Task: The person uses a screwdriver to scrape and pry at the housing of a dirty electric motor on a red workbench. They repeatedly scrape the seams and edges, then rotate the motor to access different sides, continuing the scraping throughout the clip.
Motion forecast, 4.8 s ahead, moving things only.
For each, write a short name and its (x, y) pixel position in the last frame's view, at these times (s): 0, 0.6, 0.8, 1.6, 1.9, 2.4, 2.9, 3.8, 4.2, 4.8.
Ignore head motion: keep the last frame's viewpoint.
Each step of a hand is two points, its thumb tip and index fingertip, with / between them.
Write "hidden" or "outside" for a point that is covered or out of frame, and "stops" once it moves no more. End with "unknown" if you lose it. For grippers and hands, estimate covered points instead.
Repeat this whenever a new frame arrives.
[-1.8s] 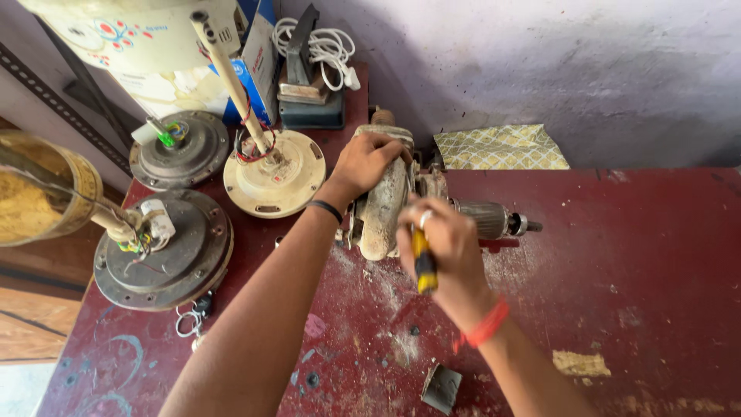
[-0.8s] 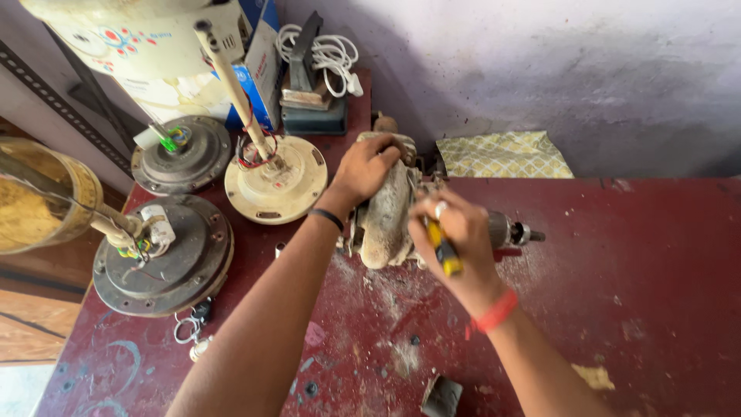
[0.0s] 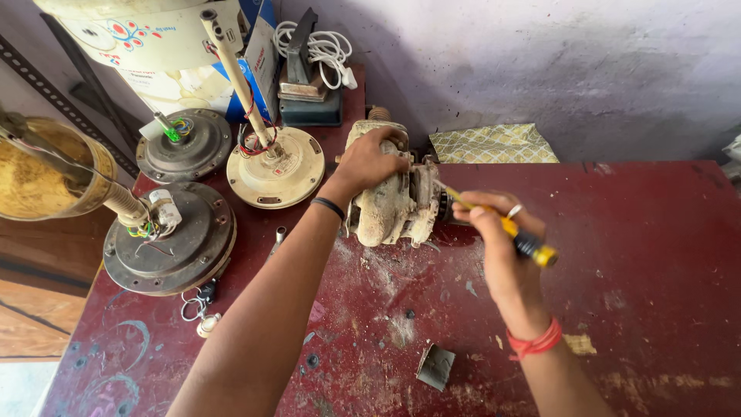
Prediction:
yellow-handled screwdriver: (500, 221) (439, 222) (435, 225) (427, 200) (434, 203) (434, 193) (436, 208) (432, 266) (436, 249) (426, 254)
right hand: (479, 212)/(470, 200) (421, 213)/(421, 205) (423, 212)/(422, 209) (410, 195)/(413, 194) (417, 192)/(419, 191) (420, 188)/(421, 189) (419, 186)/(419, 188) (416, 239)/(411, 230) (422, 234)/(423, 219) (408, 240)/(408, 225)

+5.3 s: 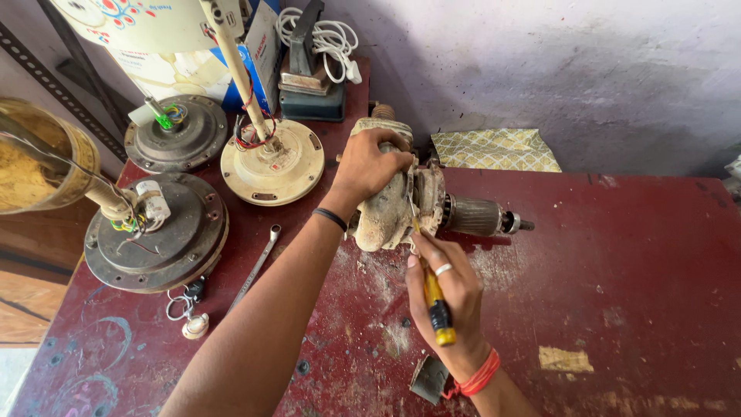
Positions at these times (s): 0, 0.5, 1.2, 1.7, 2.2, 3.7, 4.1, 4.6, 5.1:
yellow-handled screwdriver: (430, 278) (432, 236) (425, 246) (430, 232) (434, 237) (436, 226) (433, 209) (495, 221) (484, 252)
left hand: (406, 160)/(404, 152) (405, 157)/(406, 150) (408, 157)/(408, 151) (407, 159)/(407, 154) (410, 157)/(407, 151) (407, 158)/(406, 155) (408, 161)/(406, 155) (370, 163)/(375, 149) (366, 221)/(369, 206)
right hand: (416, 251)/(418, 231) (418, 235)/(415, 221) (414, 231)/(409, 227) (413, 224)/(406, 220) (419, 211)/(411, 209) (419, 207)/(408, 211) (418, 207)/(409, 210) (466, 207)/(454, 198) (474, 245)/(486, 206)

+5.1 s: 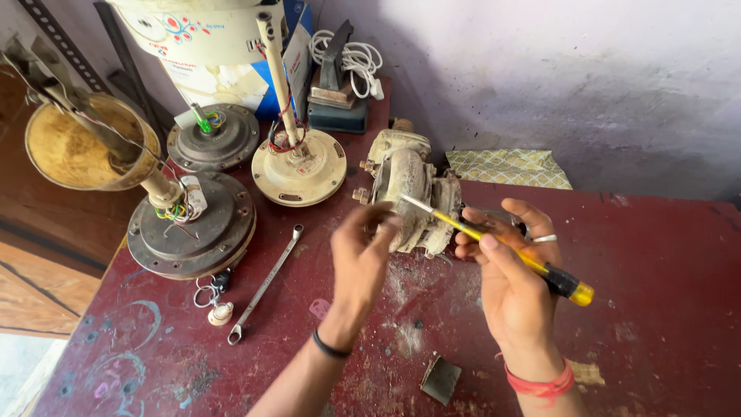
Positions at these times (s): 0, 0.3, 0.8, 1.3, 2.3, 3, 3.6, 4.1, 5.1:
yellow-handled screwdriver: (500, 248) (467, 252) (388, 298) (394, 291) (368, 278) (369, 274) (375, 274) (446, 221) (459, 123)
dirty electric motor with exposed rotor: (421, 202) (421, 202) (421, 202) (421, 202) (416, 200) (419, 199) (419, 199) (419, 199) (415, 188)
left hand: (390, 218)/(393, 205) (370, 195)/(395, 219) (354, 185)/(354, 225) (353, 187)/(353, 230) (318, 208)/(324, 237) (318, 204)/(324, 232) (322, 206)/(329, 232) (349, 205)/(386, 219) (422, 197)/(397, 163)
right hand: (491, 241)/(503, 206) (505, 269)/(503, 202) (546, 275)/(499, 208) (511, 264)/(483, 229) (424, 242)/(428, 231) (420, 232)/(430, 190) (399, 249)/(408, 206) (474, 234)/(465, 219) (416, 152)/(419, 144)

